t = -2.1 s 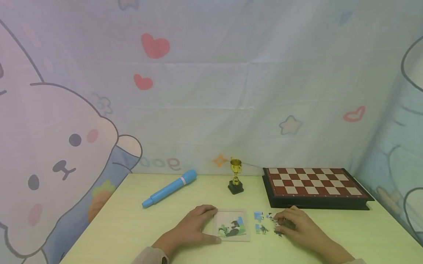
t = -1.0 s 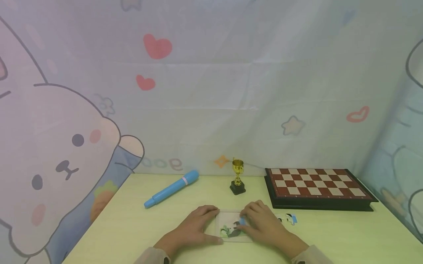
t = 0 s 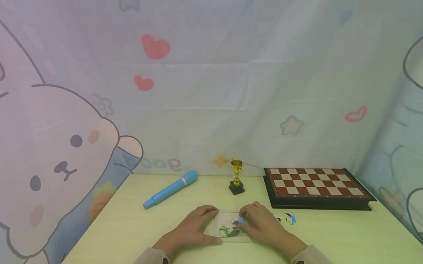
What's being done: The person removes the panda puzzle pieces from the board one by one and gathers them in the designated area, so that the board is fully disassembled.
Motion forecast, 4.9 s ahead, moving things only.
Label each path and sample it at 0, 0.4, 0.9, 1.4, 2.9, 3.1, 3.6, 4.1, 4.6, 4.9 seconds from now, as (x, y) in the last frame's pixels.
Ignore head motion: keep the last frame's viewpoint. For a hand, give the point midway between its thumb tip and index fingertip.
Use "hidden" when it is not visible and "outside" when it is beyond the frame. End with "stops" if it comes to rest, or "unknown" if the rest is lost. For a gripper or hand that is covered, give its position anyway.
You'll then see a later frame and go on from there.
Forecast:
blue and black panda puzzle piece: (239, 221) (241, 222) (239, 222) (267, 221) (296, 231) stops
right hand: (235, 215) (234, 219) (235, 217) (260, 217) (287, 222) (287, 221) (249, 223) (218, 223) stops

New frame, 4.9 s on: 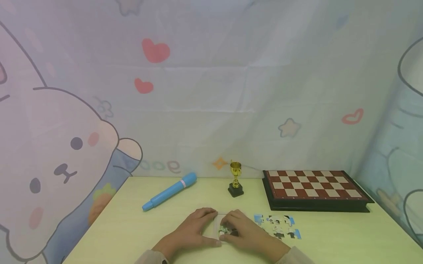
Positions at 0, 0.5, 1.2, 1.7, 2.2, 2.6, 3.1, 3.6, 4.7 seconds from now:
green leafy corner puzzle piece: (223, 232) (223, 231) (224, 230) (230, 232) (261, 240) (263, 248) stops
right hand: (218, 225) (219, 225) (220, 224) (228, 221) (254, 230) (255, 236) (249, 230) (222, 224) (226, 225)

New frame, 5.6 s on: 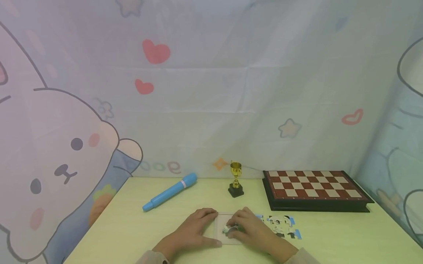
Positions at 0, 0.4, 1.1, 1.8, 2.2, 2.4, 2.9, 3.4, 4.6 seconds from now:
black panda body puzzle piece: (229, 230) (229, 230) (232, 229) (277, 243) (281, 250) (281, 251) (282, 251) (281, 251) hidden
right hand: (226, 224) (226, 225) (229, 223) (271, 232) (274, 238) (274, 241) (275, 240) (275, 238) (232, 223)

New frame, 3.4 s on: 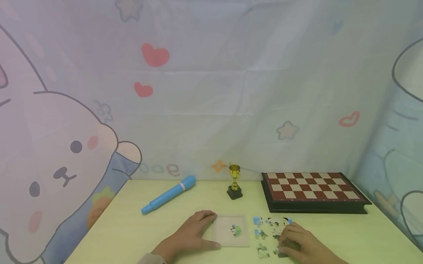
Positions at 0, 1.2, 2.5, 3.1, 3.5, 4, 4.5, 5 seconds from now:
green corner puzzle piece with panda paw: (236, 231) (236, 230) (236, 231) (235, 230) (235, 231) (248, 229) (282, 230) (298, 251)
right hand: (274, 240) (231, 225) (233, 226) (231, 225) (232, 225) (245, 221) (276, 224) (292, 241)

